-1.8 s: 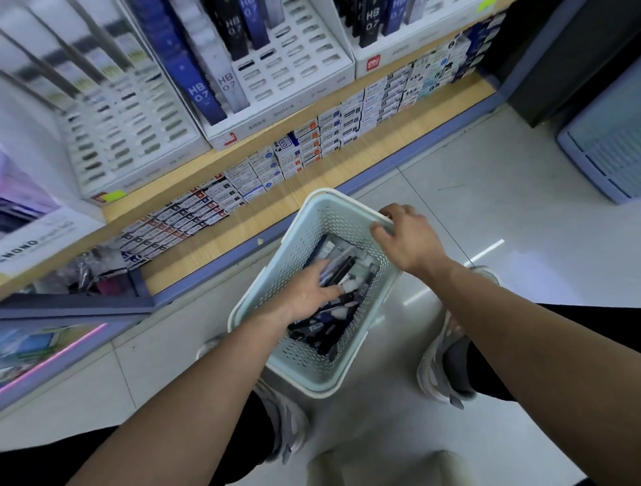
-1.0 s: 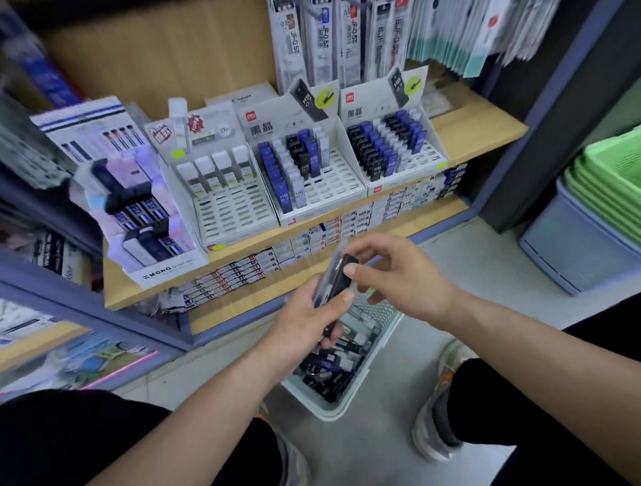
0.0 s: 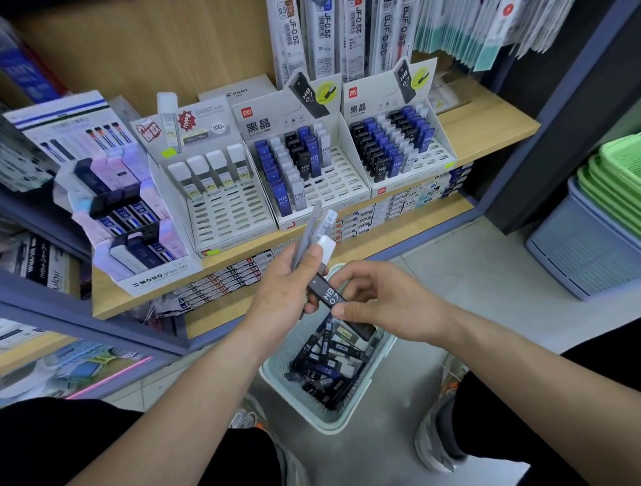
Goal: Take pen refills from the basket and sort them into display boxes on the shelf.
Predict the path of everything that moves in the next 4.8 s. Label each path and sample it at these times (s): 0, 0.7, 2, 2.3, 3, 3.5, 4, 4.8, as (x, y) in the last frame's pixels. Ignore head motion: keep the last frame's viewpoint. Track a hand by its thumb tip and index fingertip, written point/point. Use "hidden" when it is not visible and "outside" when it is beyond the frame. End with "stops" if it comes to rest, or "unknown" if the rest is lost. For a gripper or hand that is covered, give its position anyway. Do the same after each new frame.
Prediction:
black HB refill case: (339, 305) (329, 158) hidden hidden hidden hidden hidden hidden
translucent grey refill case: (306, 236) (257, 211) (262, 207) (292, 182) (336, 149) (329, 154) (329, 156) hidden
translucent grey refill case: (320, 230) (271, 205) (273, 202) (297, 200) (281, 216) (281, 210) (278, 212) (286, 214)
white-capped refill case: (317, 264) (269, 237) (275, 230) (294, 234) (283, 239) (284, 229) (283, 228) (296, 226)
left hand: (318, 245)/(327, 254) (268, 221)/(277, 213) (274, 209)/(284, 207) (292, 215)/(301, 214) (282, 223)/(290, 216) (281, 218)/(289, 211) (280, 219)/(288, 213) (295, 218)/(299, 213)
right hand: (332, 311)/(331, 293) (337, 143)/(342, 134) (270, 176)/(264, 175) (301, 161)/(293, 148) (340, 127)/(340, 118) (340, 145)/(336, 140) (335, 141)/(328, 140) (297, 184)/(297, 188)

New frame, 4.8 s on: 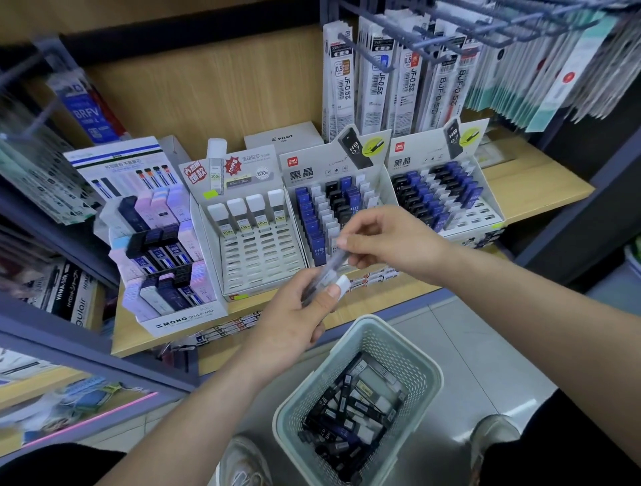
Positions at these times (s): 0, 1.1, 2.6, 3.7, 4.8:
translucent grey refill case: (327, 275) (378, 215) hidden hidden hidden
white-capped refill case: (338, 291) (327, 294) (315, 302) (366, 271) (252, 206)
translucent grey refill case: hidden hidden hidden (346, 275) (209, 276)
left hand: (337, 283)/(342, 275) (327, 287)/(332, 283) (309, 267)/(327, 272) (352, 278)/(358, 272) (225, 281)/(230, 269)
right hand: (341, 243)/(341, 247) (392, 206)/(390, 200) (324, 264)/(331, 269) (377, 256)/(374, 233) (261, 195)/(262, 187)

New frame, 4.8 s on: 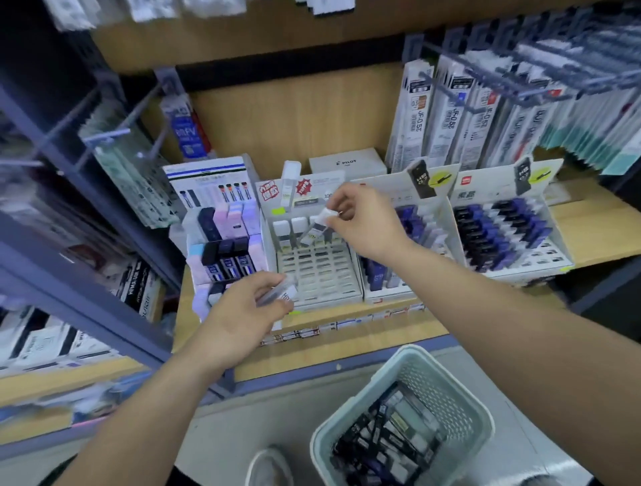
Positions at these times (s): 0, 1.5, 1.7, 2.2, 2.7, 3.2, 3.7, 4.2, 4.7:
translucent grey refill case: (275, 292) (264, 253) (330, 246) (499, 213) (567, 224) (548, 214) (540, 212) hidden hidden
translucent grey refill case: (287, 294) (275, 258) (305, 252) (388, 259) (466, 255) (474, 244) (473, 242) (495, 246) (551, 212)
left hand: (290, 298)/(294, 287) (282, 261)/(281, 249) (321, 257)/(320, 250) (393, 261)/(402, 257) (460, 263)/(478, 256) (470, 251)/(486, 242) (472, 251)/(482, 241) (496, 257)/(497, 249) (497, 258)/(492, 246)
right hand: (327, 218)/(330, 211) (282, 237)/(288, 245) (333, 237)/(338, 234) (507, 194)/(508, 187) (575, 206)/(578, 204) (554, 210)/(551, 206) (546, 212)/(537, 211) (492, 224)/(496, 238) (568, 203)/(571, 191)

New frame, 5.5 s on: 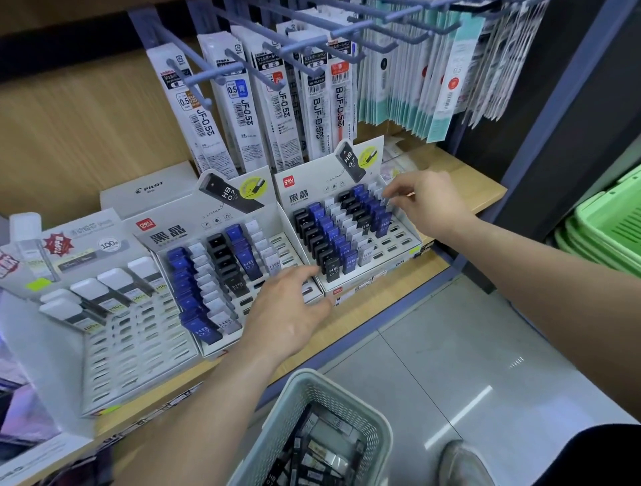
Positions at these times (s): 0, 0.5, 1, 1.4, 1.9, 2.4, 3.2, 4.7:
pale green plastic basket: (316, 438) (316, 438) (316, 438) (304, 475) outside (296, 485) (295, 485) outside
left hand: (331, 292)/(318, 259) (330, 294)/(316, 262) (302, 438)/(297, 398) outside/(283, 462) (299, 478)/(290, 448) outside/(324, 436) outside/(327, 448) (319, 481)/(298, 455)
right hand: (397, 196)/(385, 198) (395, 200)/(386, 193) (354, 355)/(358, 340) (363, 418)/(368, 397) (354, 393)/(357, 407) (352, 393)/(356, 407) (351, 393)/(355, 406) (338, 410)/(341, 388)

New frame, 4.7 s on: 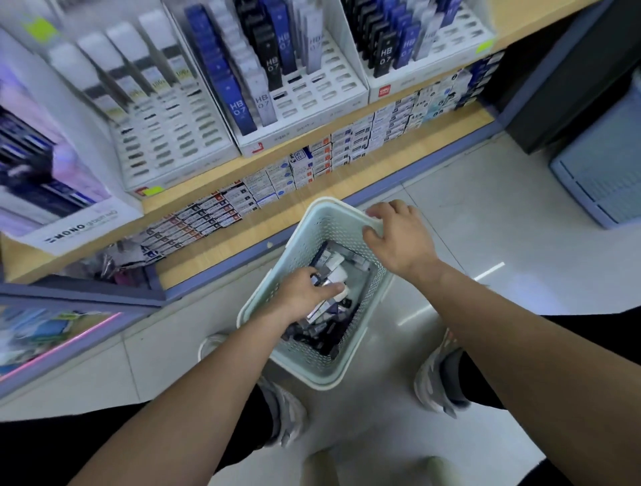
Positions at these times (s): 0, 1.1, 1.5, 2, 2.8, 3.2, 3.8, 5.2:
white-capped refill case: hidden (268, 164) (152, 97) (102, 60) (104, 69) (111, 74) stops
white-capped refill case: hidden hidden hidden hidden hidden hidden (127, 151) (153, 129)
bunch of white-capped refill cases: (329, 289) (202, 206) (113, 215) (56, 197) (62, 194) (84, 187) (147, 183) (124, 165)
left hand: (345, 280)/(324, 268) (218, 180)/(232, 203) (114, 192)/(139, 214) (56, 171)/(82, 196) (66, 173)/(89, 198) (88, 168)/(111, 189) (166, 171)/(157, 183) (137, 148)/(138, 156)
right hand: (367, 225)/(370, 211) (272, 127)/(258, 77) (144, 56)/(128, 19) (101, 43)/(82, 31) (93, 46)/(80, 42) (67, 57)/(61, 54) (109, 120)/(105, 113) (137, 104)/(112, 56)

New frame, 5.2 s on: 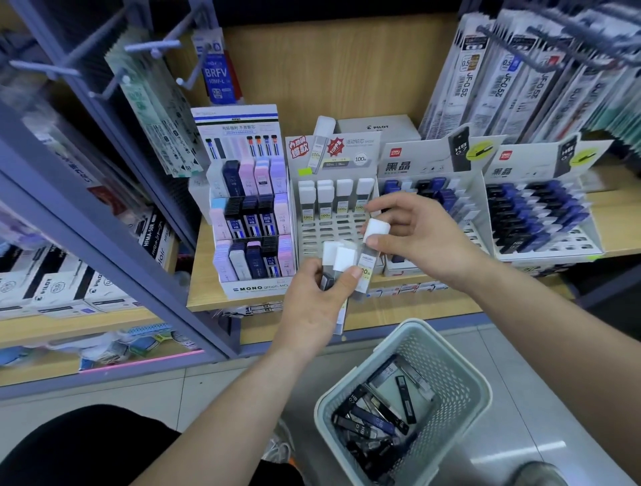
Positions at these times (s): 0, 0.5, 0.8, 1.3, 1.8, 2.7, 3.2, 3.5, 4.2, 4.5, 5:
white-capped refill case: (369, 257) (353, 197) (349, 201) (343, 202) stops
white-capped refill case: hidden hidden hidden hidden (339, 271) (367, 199) (366, 202) (361, 201) (361, 201) (361, 201) hidden
white-capped refill case: hidden hidden hidden hidden hidden (337, 269) (340, 269) (340, 268) (346, 270) (355, 265) (346, 209)
bunch of white-capped refill cases: (339, 271) (324, 272) (323, 273) (323, 271) (326, 272) (320, 273) (324, 273) (323, 272) (327, 267) (321, 265) (303, 274)
left hand: (356, 265)/(346, 266) (339, 272)/(330, 282) (339, 273)/(329, 283) (339, 274)/(327, 281) (350, 273)/(339, 270) (338, 278)/(330, 282) (342, 278)/(337, 280) (341, 279)/(336, 279) (347, 272)/(346, 266) (339, 269)/(336, 267) (318, 280)/(317, 284)
right hand: (368, 241)/(366, 214) (358, 188)/(359, 182) (354, 193)/(355, 187) (356, 186)/(348, 183) (341, 255)/(349, 254) (380, 188)/(380, 181) (372, 190)/(371, 186) (367, 182)/(358, 179) (347, 254)/(343, 244) (372, 237)/(365, 232) (360, 195)/(363, 184)

